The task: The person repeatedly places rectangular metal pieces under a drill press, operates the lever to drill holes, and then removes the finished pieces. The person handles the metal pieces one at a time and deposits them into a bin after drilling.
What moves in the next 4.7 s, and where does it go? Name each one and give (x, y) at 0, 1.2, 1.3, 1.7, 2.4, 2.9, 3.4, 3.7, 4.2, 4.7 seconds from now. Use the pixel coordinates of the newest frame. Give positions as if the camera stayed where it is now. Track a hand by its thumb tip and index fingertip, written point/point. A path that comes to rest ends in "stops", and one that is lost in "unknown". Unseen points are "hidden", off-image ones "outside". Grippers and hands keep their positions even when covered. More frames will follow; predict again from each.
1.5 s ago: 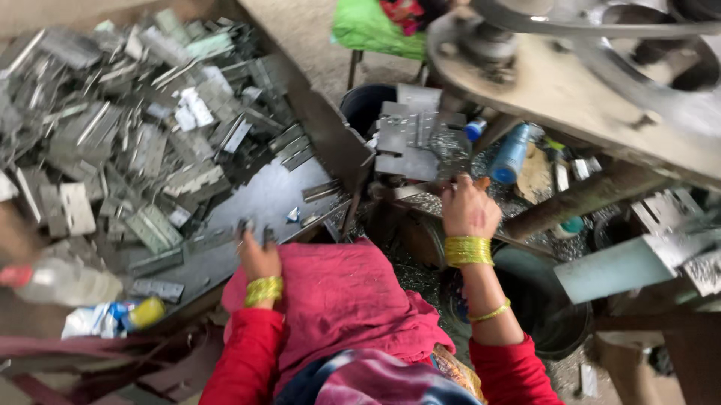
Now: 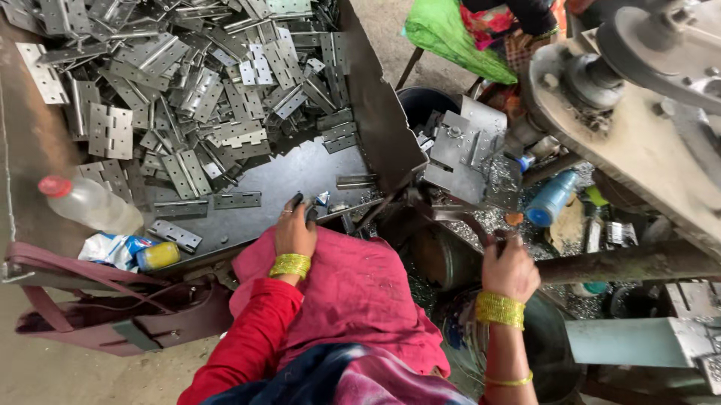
drill press lever handle: (467, 220) (470, 215) (469, 216) (481, 227) (458, 219) (458, 222) (451, 223) (444, 243) (444, 244) (441, 250)
steel hinge: hidden hidden hidden hidden (345, 171) (457, 179) (456, 175) (457, 162) (458, 155) (461, 146)
steel hinge: (340, 141) (340, 141) (331, 141) hidden hidden (277, 200) stops
left hand: (312, 217)/(306, 203) (334, 186)/(325, 181) (330, 169)/(329, 153) (353, 112)/(353, 109) (338, 182)/(337, 173) (450, 199)/(441, 193) (449, 196)/(443, 187) (456, 185)/(448, 174) (459, 179)/(450, 170) (454, 172)/(451, 162)
right hand: (489, 239)/(509, 244) (497, 231)/(512, 243) (496, 232)/(511, 247) (498, 237)/(514, 251) (476, 233)/(482, 239) (454, 241)/(473, 236) (440, 246)/(464, 232) (439, 265)/(454, 262) (445, 265)/(456, 269) (440, 273)/(450, 278)

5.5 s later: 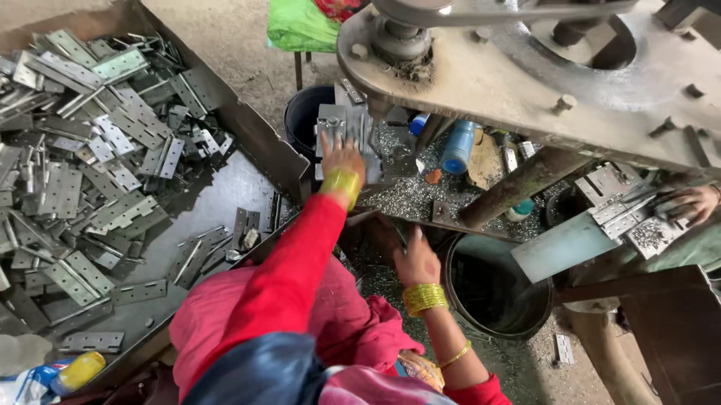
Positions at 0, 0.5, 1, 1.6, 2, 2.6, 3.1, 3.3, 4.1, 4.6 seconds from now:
drill press lever handle: (389, 226) (392, 205) (379, 204) (384, 238) (384, 239) (384, 238) (388, 241) (394, 232) (377, 194) (369, 195)
steel hinge: (354, 130) (370, 140) (360, 160) (356, 153) (356, 140) (352, 135) (355, 127) stops
left hand: (359, 162)/(353, 153) (380, 156)/(378, 152) (362, 177)/(355, 168) (359, 170)/(358, 158) (366, 161)/(357, 147) (355, 165)/(355, 153) (366, 150)/(361, 141) (357, 174)/(360, 158) (249, 223)/(237, 220) (246, 229)/(238, 221)
right hand: (394, 245)/(415, 232) (394, 206)/(406, 201) (389, 210)/(404, 200) (389, 265)/(397, 261) (388, 265)/(398, 261) (389, 263)/(401, 262) (393, 266)/(402, 268) (401, 260)/(409, 262) (407, 203)/(417, 192) (395, 194)/(407, 193)

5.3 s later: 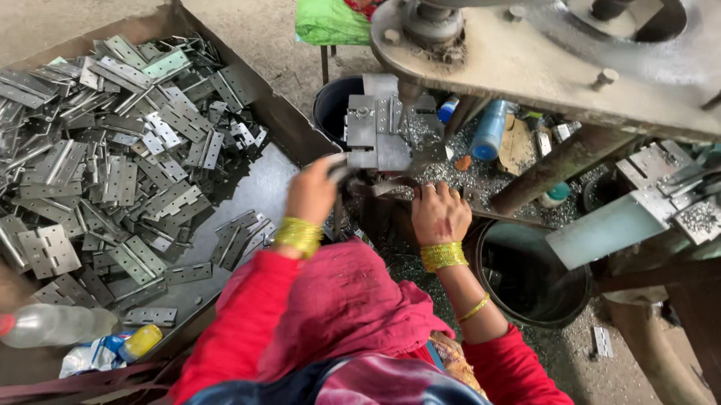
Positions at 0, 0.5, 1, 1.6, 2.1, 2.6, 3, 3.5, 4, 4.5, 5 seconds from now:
drill press lever handle: (402, 183) (410, 197) (413, 223) (412, 222) (413, 221) (413, 227) (410, 195) (413, 198) (410, 192) (411, 216) (412, 214)
steel hinge: (340, 166) (390, 154) (385, 140) (381, 135) (384, 122) (384, 115) (397, 173) (395, 149) (391, 156) (385, 139) (385, 142)
left hand: (337, 177)/(336, 166) (392, 181)/(387, 174) (388, 162)/(384, 153) (383, 165)/(381, 164) (384, 151)/(381, 143) (385, 137)/(383, 123) (383, 182)/(388, 175) (403, 167)/(395, 156) (398, 172)/(387, 158) (391, 153)/(382, 142) (388, 158)/(384, 147)
right hand: (417, 191)/(425, 192) (415, 222)/(431, 206) (417, 251)/(430, 249) (417, 241)/(428, 236) (419, 246)/(428, 236) (418, 251)/(429, 246) (419, 205)/(434, 193) (421, 204)/(432, 196) (413, 200)/(429, 191) (416, 233)/(432, 220) (419, 234)/(432, 233)

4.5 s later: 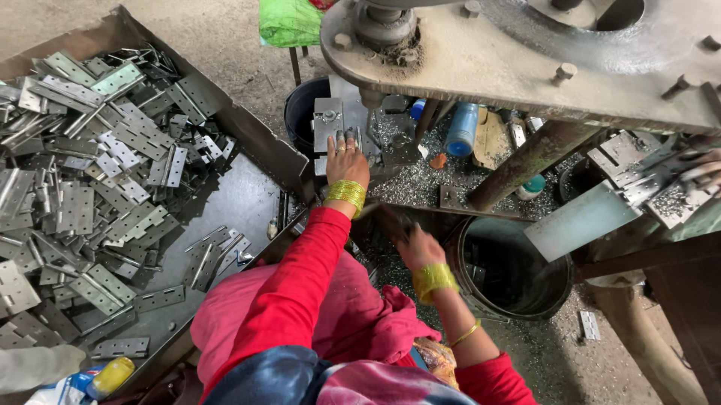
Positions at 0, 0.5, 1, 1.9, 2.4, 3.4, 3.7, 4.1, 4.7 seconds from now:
drill press lever handle: (390, 218) (392, 215) (395, 219) (394, 223) (394, 218) (393, 216) (395, 232) (404, 210) (378, 184)
steel hinge: (356, 143) (356, 146) (356, 142) (355, 139) (355, 136) (352, 118) stops
left hand: (364, 156)/(355, 145) (362, 161)/(357, 150) (362, 160)/(358, 149) (371, 163)/(360, 151) (361, 161)/(354, 155) (357, 151)/(353, 143) (366, 143)/(360, 137) (302, 230)/(311, 218) (218, 252)/(208, 246)
right hand: (396, 236)/(412, 221) (399, 235)/(413, 233) (401, 241)/(413, 235) (402, 246)/(411, 244) (398, 237)/(409, 230) (399, 239)/(413, 238) (399, 253)/(410, 251) (415, 228)/(436, 221) (401, 181)/(414, 182)

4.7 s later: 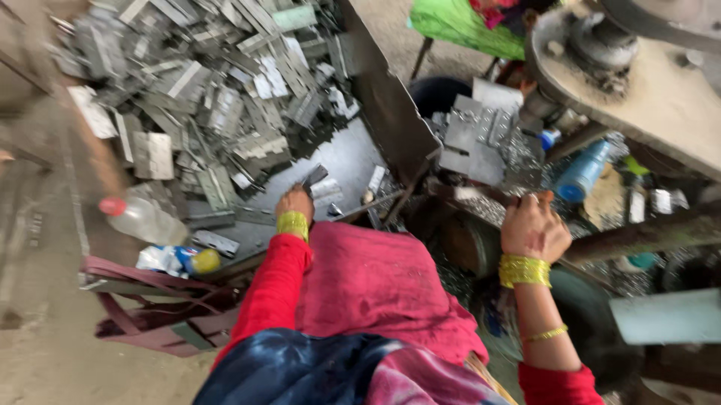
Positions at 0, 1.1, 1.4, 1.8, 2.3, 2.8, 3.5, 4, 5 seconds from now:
drill press lever handle: (487, 195) (484, 200) (487, 212) (482, 209) (478, 209) (475, 212) (466, 242) (467, 245) (489, 209)
steel hinge: (312, 179) (437, 136) (476, 160) (473, 160) (474, 161) (473, 154) (472, 140) (475, 129) (475, 179)
left hand: (305, 196)/(298, 188) (429, 155)/(445, 136) (475, 187)/(481, 172) (473, 186)/(465, 166) (473, 179)/(460, 169) (474, 174)/(461, 158) (474, 166)/(468, 151) (470, 158)/(469, 145) (452, 197)/(461, 184)
right hand: (514, 201)/(525, 206) (497, 216)/(503, 218) (493, 221)/(500, 221) (479, 226)/(499, 226) (469, 226)/(493, 221) (468, 230)/(490, 225) (465, 260)/(479, 263) (462, 268)/(473, 272) (499, 213)/(521, 204)

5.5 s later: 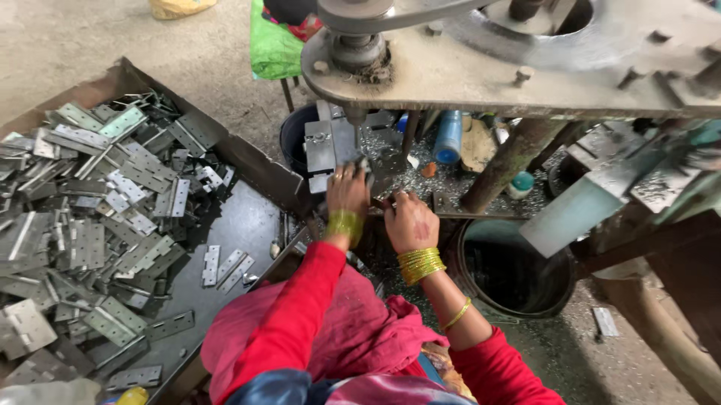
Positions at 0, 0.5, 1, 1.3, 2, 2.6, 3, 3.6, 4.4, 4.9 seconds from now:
drill press lever handle: (380, 202) (379, 207) (391, 236) (389, 229) (392, 238) (394, 235) (395, 232) (396, 229) stops
steel hinge: (362, 169) (354, 170) (351, 161) (349, 160) (351, 163) (350, 162) (351, 161) (351, 159) (350, 164) (347, 151)
left hand: (370, 182)/(360, 166) (371, 185)/(351, 172) (364, 174)/(350, 160) (358, 178)/(347, 164) (361, 178)/(348, 168) (355, 178)/(348, 168) (355, 184)/(349, 179) (357, 180)/(351, 177) (355, 185)/(350, 181) (358, 175)/(352, 175)
right hand: (386, 204)/(396, 198) (384, 213)/(399, 199) (403, 258)/(413, 251) (397, 247)/(409, 241) (397, 253)/(411, 250) (401, 258)/(410, 253) (399, 254)/(410, 247) (401, 251)/(414, 245) (401, 244)/(415, 240) (404, 244)/(416, 242)

